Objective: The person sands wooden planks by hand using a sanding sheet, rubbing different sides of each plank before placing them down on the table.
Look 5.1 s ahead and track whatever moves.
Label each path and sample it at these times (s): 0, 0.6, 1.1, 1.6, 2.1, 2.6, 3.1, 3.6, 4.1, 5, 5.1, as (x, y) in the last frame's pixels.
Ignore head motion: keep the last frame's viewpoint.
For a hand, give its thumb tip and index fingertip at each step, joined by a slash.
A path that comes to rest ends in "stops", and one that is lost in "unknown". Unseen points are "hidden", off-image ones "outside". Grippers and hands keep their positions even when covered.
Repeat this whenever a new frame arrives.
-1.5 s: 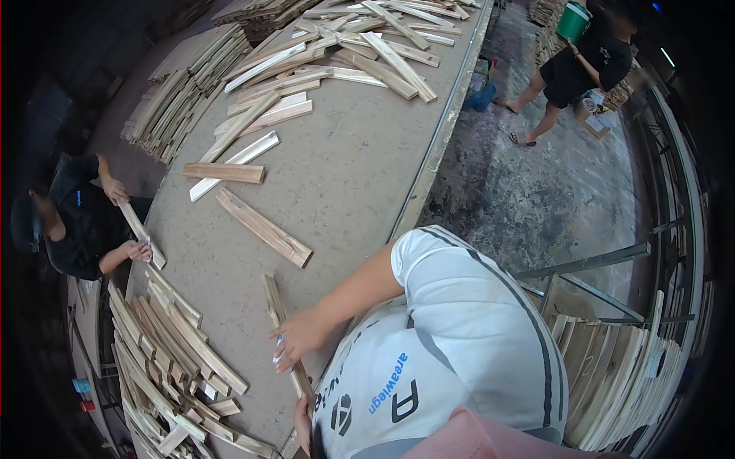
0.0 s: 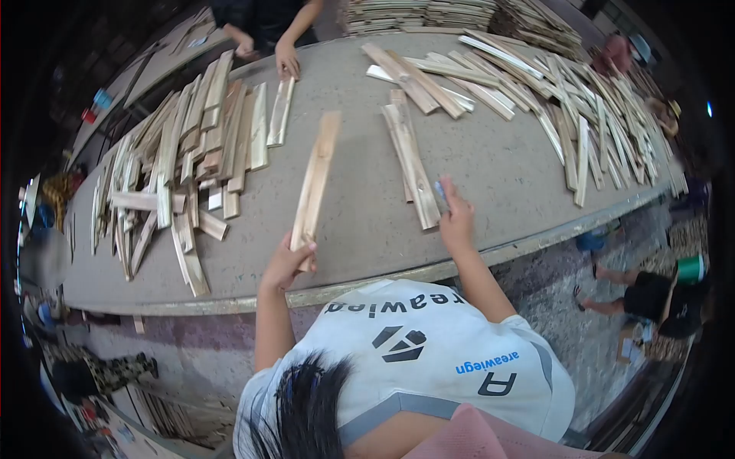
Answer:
small sanding sheet: (441, 190) (463, 217) (439, 233) (427, 235) (397, 242) (400, 274) (374, 238) (336, 205) (363, 188) (314, 216) (314, 221)
tan wooden plank: (316, 184) (441, 183) stops
pale knotted wooden plank: (217, 83) (217, 83) (217, 83) (217, 83) (217, 83) (223, 88) (255, 196) (304, 232) (304, 225) stops
left hand: (312, 243)/(306, 231) (415, 238)/(414, 227) (363, 263)/(359, 267) (352, 281)/(342, 269) (223, 109)/(222, 107) (218, 111)/(214, 104) (206, 244)/(214, 211) (267, 289)/(256, 258) (271, 282)/(259, 254) (259, 276)/(250, 251) (258, 277)/(250, 251)
right hand: (448, 212)/(446, 178) (465, 235)/(469, 204) (451, 251)/(439, 223) (437, 255)/(428, 225) (402, 268)/(401, 235) (401, 303)/(406, 268) (380, 267)/(370, 232) (346, 218)/(329, 199) (371, 203)/(362, 182) (317, 231)/(297, 216) (318, 235)/(296, 221)

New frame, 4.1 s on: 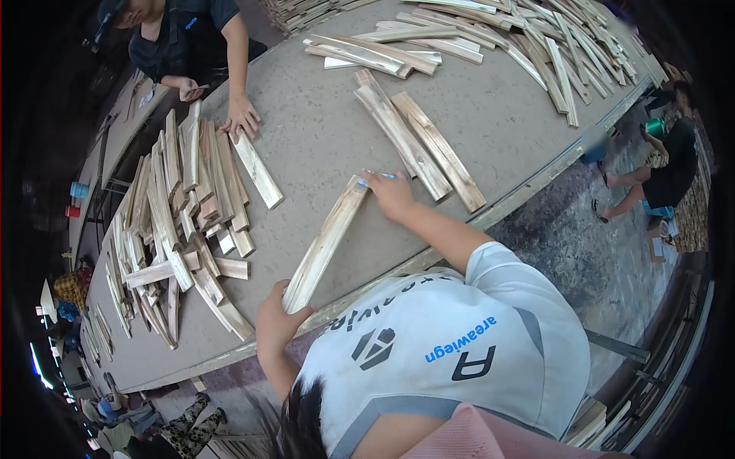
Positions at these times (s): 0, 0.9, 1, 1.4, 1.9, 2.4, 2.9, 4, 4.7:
small sanding sheet: (365, 181) (329, 228) (332, 233) (334, 232) (366, 191) (358, 192) (353, 213) (424, 148) (411, 168)
pale knotted wooden plank: (325, 243) (326, 240) (325, 242) (328, 241) (332, 242) (333, 243) (330, 241) (385, 147) (385, 147)
left hand: (313, 308)/(291, 285) (300, 306)/(282, 285) (299, 307)/(281, 285) (302, 306)/(283, 284) (309, 311)/(289, 289) (309, 309)/(289, 288) (305, 308)/(285, 286) (247, 184)/(226, 174) (243, 196)/(219, 189)
right hand: (379, 192)/(362, 175) (338, 241)/(313, 234) (340, 245)/(314, 239) (344, 237)/(321, 229) (370, 204)/(350, 189) (363, 204)/(347, 189) (358, 222)/(338, 212) (418, 181)/(404, 139) (423, 186)/(411, 144)

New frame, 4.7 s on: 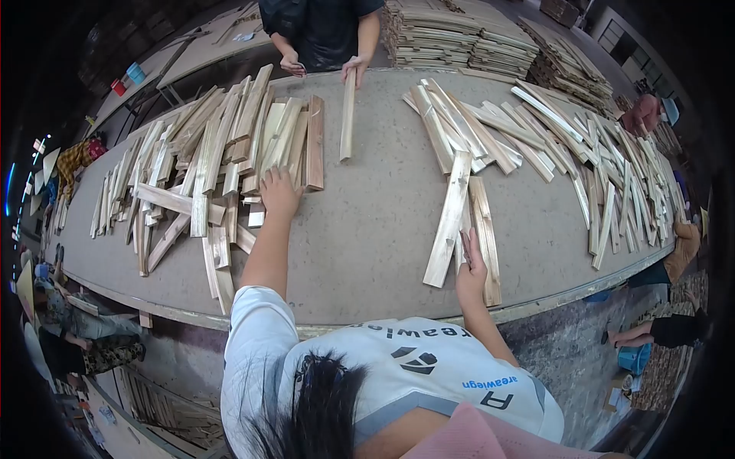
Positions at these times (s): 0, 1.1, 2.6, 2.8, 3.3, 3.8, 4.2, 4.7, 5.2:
small sanding sheet: (467, 250) (363, 265) (369, 234) (314, 293) (314, 267) (419, 230) (416, 243) (386, 235) (407, 243)
reddish wooden plank: (315, 143) (356, 263) (332, 276) (329, 278) (319, 273) (404, 205) stops
cream wooden plank: (223, 275) (223, 275) (223, 275) (223, 275) (223, 275) (223, 275) (217, 271) (190, 329) (297, 314)
left hand: (302, 187)/(284, 168) (361, 322)/(318, 267) (303, 313)/(328, 302) (293, 304)/(319, 312) (268, 290)/(304, 308) (323, 314)/(327, 272) (223, 299)/(205, 287) (177, 377)/(174, 358) (246, 337)/(285, 339)
right hand: (468, 269)/(478, 231) (380, 270)/(359, 253) (378, 252)/(359, 231) (336, 285)/(314, 275) (321, 281)/(307, 265) (415, 247)/(421, 212) (414, 261)/(424, 225) (387, 252)/(389, 216) (407, 260)/(414, 225)

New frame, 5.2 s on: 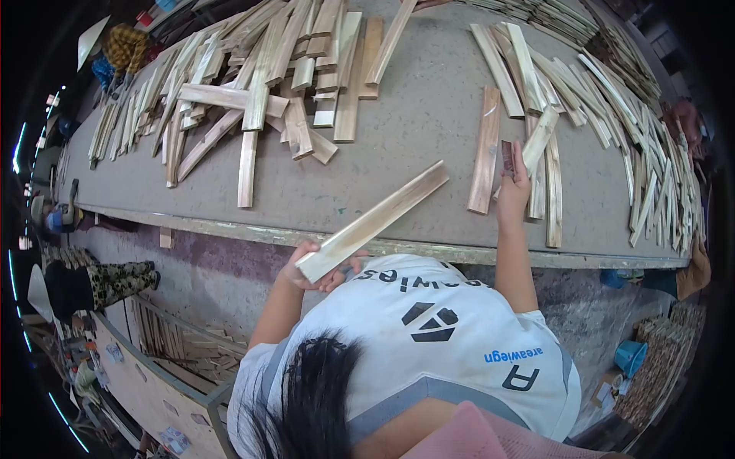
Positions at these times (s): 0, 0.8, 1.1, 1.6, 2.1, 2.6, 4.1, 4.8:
small sanding sheet: (508, 158) (518, 161) (526, 185) (491, 172) (406, 177) (381, 190) (395, 153) (405, 156)
cream wooden plank: (373, 221) (481, 142) stops
light brown wooden plank: hidden (287, 39) (289, 31) (304, 104) (376, 204) (382, 196) (358, 196) (351, 210)
left hand: (317, 242)/(360, 249) (394, 128)/(387, 101) (286, 75)/(272, 66) (307, 170)/(307, 146) (345, 249)/(352, 234) (332, 234)/(350, 227) (318, 249)/(337, 247) (333, 262)/(340, 245)
right hand: (506, 176)/(516, 142) (510, 179)/(521, 140) (514, 187)/(526, 149) (493, 197)/(499, 153) (426, 188)/(405, 166) (407, 193)/(385, 178) (404, 177)/(381, 158) (418, 179)/(392, 158)

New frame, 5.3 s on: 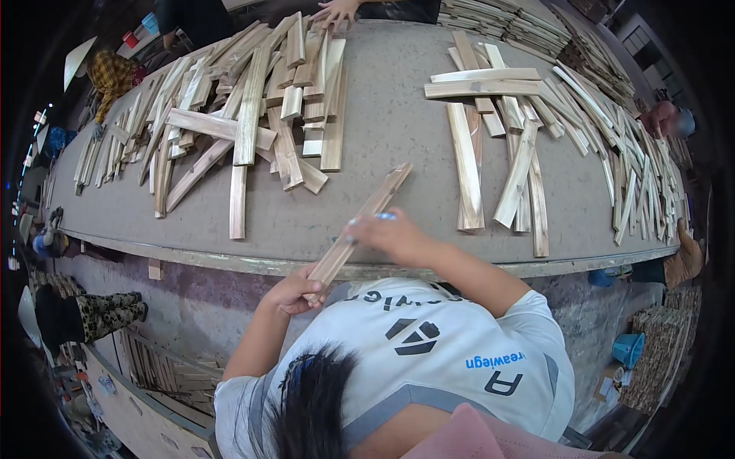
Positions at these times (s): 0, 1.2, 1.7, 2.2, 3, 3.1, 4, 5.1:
small sanding sheet: (358, 226) (345, 203) (360, 182) (362, 173) (384, 183) (354, 208) (342, 185) (349, 156)
light brown wooden plank: (354, 232) (339, 222) (338, 223) (334, 223) (343, 238) (340, 236) (323, 225) (313, 223)
left hand: (321, 286)/(334, 270) (293, 253)/(337, 247) (291, 246)/(334, 246) (286, 243)/(329, 246) (315, 296)/(323, 267) (312, 294)/(323, 267) (296, 274)/(316, 266) (271, 261)/(323, 254)
right hand: (388, 230)/(355, 215) (373, 215)/(341, 201) (381, 187)/(353, 171) (385, 180)/(364, 163) (410, 198)/(384, 178) (382, 223)/(347, 214) (377, 190)/(348, 166) (362, 162)/(343, 148)

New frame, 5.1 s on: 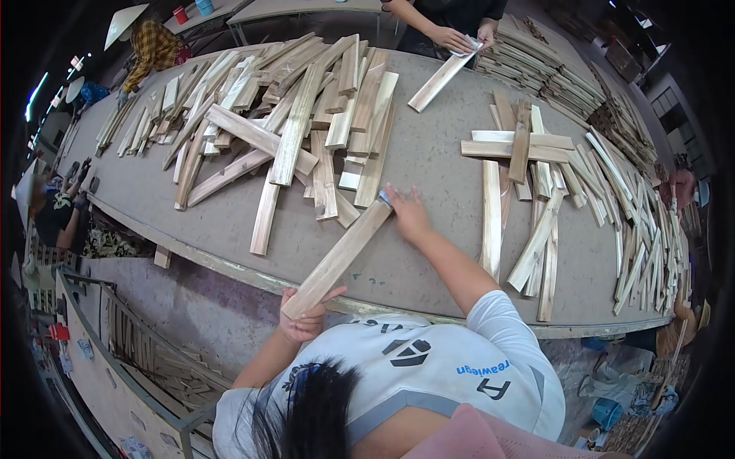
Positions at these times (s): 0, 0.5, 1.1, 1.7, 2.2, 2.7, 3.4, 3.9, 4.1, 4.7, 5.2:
small sanding sheet: (386, 199) (506, 201) (537, 237) (537, 249) (544, 259) (490, 249) (402, 248) (396, 244) (400, 237) (442, 235) (386, 243)
light brown wooden plank: (339, 257) (390, 238) (465, 229) stops
yellowish wooden plank: (296, 124) (296, 124) (289, 128) (445, 183) stops
pinkish pale wooden plank: (260, 138) (260, 138) (260, 138) (263, 142) (253, 168) (370, 239) (391, 262) (381, 256) (338, 251) (392, 244) (377, 265)
left hand: (295, 290)/(346, 292) (370, 294)/(370, 263) (284, 162)/(280, 163) (339, 152)/(297, 136) (261, 193)/(258, 180) (342, 277)/(362, 253) (375, 329)/(365, 307) (353, 324)/(348, 279) (316, 281)/(327, 246) (378, 301)/(371, 275) (360, 318)/(359, 297)
right hand: (397, 208)/(381, 190) (500, 224)/(514, 185) (535, 254)/(554, 221) (534, 268)/(553, 230) (540, 279)/(559, 244) (483, 276)/(495, 229) (422, 256)/(399, 234) (408, 258)/(385, 244) (405, 249)/(395, 214) (432, 248)/(457, 224) (406, 254)/(382, 240)

